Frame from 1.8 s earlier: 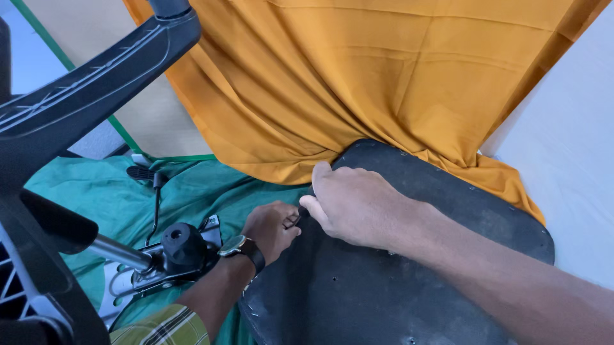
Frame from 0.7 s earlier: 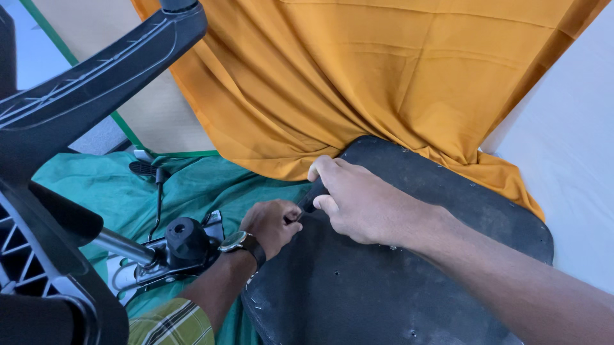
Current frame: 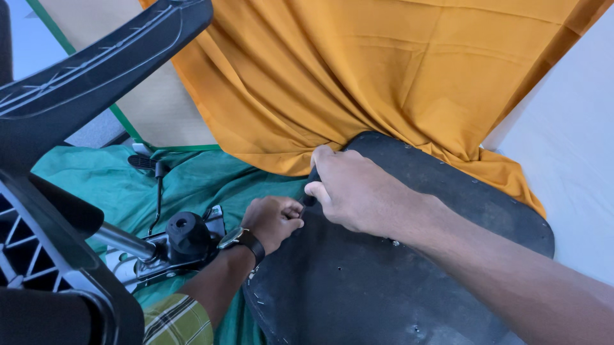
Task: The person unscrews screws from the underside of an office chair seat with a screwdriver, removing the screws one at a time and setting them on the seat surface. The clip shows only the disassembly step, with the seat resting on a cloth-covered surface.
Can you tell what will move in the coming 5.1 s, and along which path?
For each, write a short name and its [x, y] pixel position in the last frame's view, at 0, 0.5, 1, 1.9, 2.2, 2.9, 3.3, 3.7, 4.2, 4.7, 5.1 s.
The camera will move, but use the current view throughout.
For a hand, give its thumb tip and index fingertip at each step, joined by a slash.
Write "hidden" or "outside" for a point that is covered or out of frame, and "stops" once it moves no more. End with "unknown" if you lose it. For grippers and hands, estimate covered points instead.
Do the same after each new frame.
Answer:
black-handled screwdriver: [309, 198] [308, 193] [318, 192] [306, 196] [305, 197] [301, 210] [314, 189] [313, 192] [307, 193] [298, 207] [292, 217]
left hand: [301, 224]/[302, 212] [304, 228]/[302, 211] [306, 218]/[304, 215] [302, 236]/[297, 206] [302, 237]/[297, 207] [310, 224]/[300, 216] [306, 213]/[306, 210] [309, 227]/[305, 207] [307, 241]/[298, 213] [308, 243]/[289, 224] [306, 222]/[298, 218]
right hand: [309, 189]/[323, 173] [300, 164]/[328, 163] [322, 166]/[350, 196] [311, 203]/[323, 181] [308, 199]/[332, 190] [294, 185]/[321, 195] [295, 198]/[293, 164] [326, 195]/[316, 173] [315, 192]/[349, 200] [290, 200]/[306, 220] [295, 193]/[314, 233]

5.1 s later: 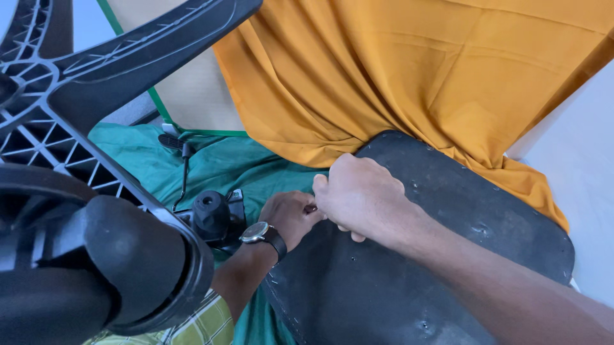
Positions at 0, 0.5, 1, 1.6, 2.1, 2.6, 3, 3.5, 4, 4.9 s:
black-handled screwdriver: [315, 206] [334, 188] [332, 183] [335, 187] [343, 194] [333, 188] [334, 175] [327, 184] [332, 181] [333, 172]
left hand: [325, 214]/[317, 210] [322, 207]/[324, 204] [322, 240]/[312, 198] [322, 243]/[311, 201] [322, 242]/[308, 202] [329, 203]/[324, 199] [326, 201]/[328, 197] [341, 203]/[320, 181] [342, 192]/[328, 176] [340, 191]/[323, 179]
right hand: [325, 180]/[340, 219] [336, 187]/[338, 169] [333, 186]/[353, 171] [337, 177]/[368, 171] [352, 171]/[370, 207] [332, 166]/[365, 170] [344, 167]/[337, 145] [325, 165]/[354, 162] [330, 158]/[361, 165] [333, 158]/[355, 149]

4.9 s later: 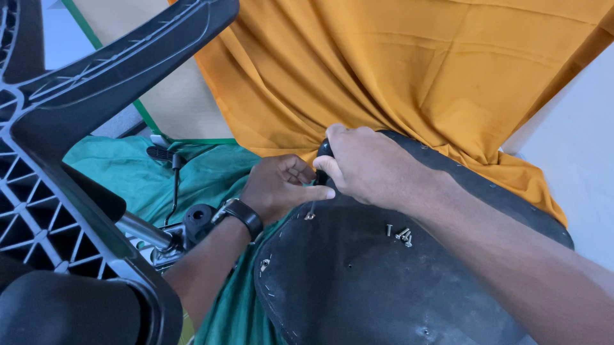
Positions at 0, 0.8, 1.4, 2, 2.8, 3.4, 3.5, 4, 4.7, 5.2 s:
black-handled screwdriver: [321, 176] [329, 174] [324, 175] [319, 177] [325, 178] [319, 172] [318, 173] [315, 179] [301, 175] [334, 182]
left hand: [329, 195]/[313, 183] [331, 187]/[332, 177] [323, 189]/[325, 182] [337, 194]/[322, 184] [327, 190]/[330, 181] [318, 185]/[318, 175] [318, 185]/[322, 177] [316, 184]/[328, 178] [320, 182]/[305, 180] [341, 196]/[326, 186]
right hand: [318, 162]/[341, 152] [327, 155]/[349, 145] [325, 167]/[343, 154] [323, 165]/[352, 168] [320, 170]/[310, 132] [320, 171]/[333, 151] [318, 172]/[334, 152] [309, 170]/[336, 154] [304, 164]/[334, 157] [336, 164]/[363, 173]

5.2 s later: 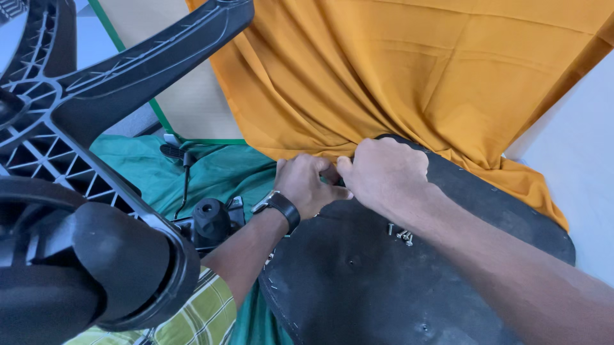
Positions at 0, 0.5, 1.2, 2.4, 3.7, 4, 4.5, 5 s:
black-handled screwdriver: [341, 181] [326, 178] [316, 172] [332, 169] [332, 175] [331, 175] [323, 176] [322, 176]
left hand: [347, 195]/[333, 185] [324, 196]/[333, 186] [325, 188]/[325, 184] [337, 197]/[319, 184] [341, 191]/[332, 179] [330, 192]/[328, 180] [319, 196]/[323, 179] [342, 192]/[322, 174]
right hand: [343, 163]/[369, 173] [339, 185]/[322, 164] [306, 162]/[331, 151] [321, 162]/[351, 161] [321, 158]/[351, 176] [328, 155]/[352, 163] [330, 169]/[336, 162] [316, 167]/[351, 173]

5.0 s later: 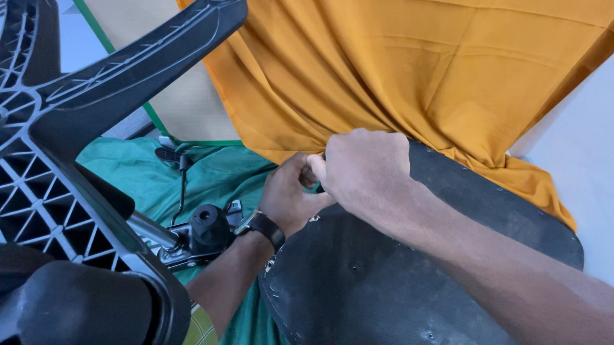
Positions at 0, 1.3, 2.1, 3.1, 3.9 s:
black-handled screwdriver: [319, 178] [318, 174] [332, 167] [327, 168] [322, 171]
left hand: [340, 194]/[319, 175] [330, 191]/[310, 173] [333, 180]/[327, 181] [336, 186]/[321, 173] [332, 192]/[315, 171]
right hand: [312, 169]/[349, 175] [306, 155]/[335, 157] [346, 158]/[325, 132] [318, 159]/[346, 156] [310, 156]/[330, 140]

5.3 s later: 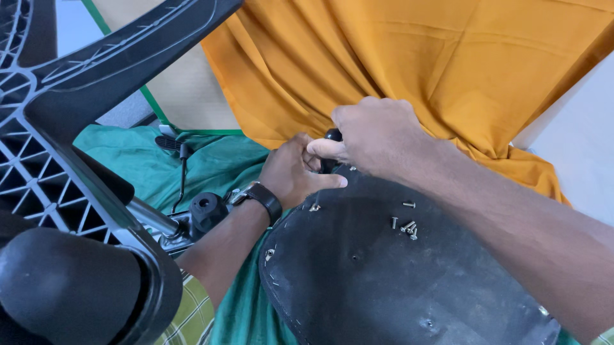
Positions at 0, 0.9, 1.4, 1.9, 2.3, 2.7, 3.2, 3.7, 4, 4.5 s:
left hand: [342, 186]/[312, 162] [325, 183]/[322, 182] [341, 185]/[326, 164] [326, 179]/[329, 163] [334, 188]/[324, 163] [339, 182]/[322, 169] [326, 186]/[334, 173] [340, 189]/[325, 170] [333, 180]/[324, 169] [335, 187]/[324, 159]
right hand: [311, 152]/[354, 142] [342, 158]/[329, 135] [319, 149]/[363, 153] [335, 161]/[308, 138] [325, 149]/[354, 148] [323, 142]/[375, 150] [334, 156]/[320, 139] [318, 151]/[364, 154] [323, 156]/[336, 127] [320, 148]/[337, 135]

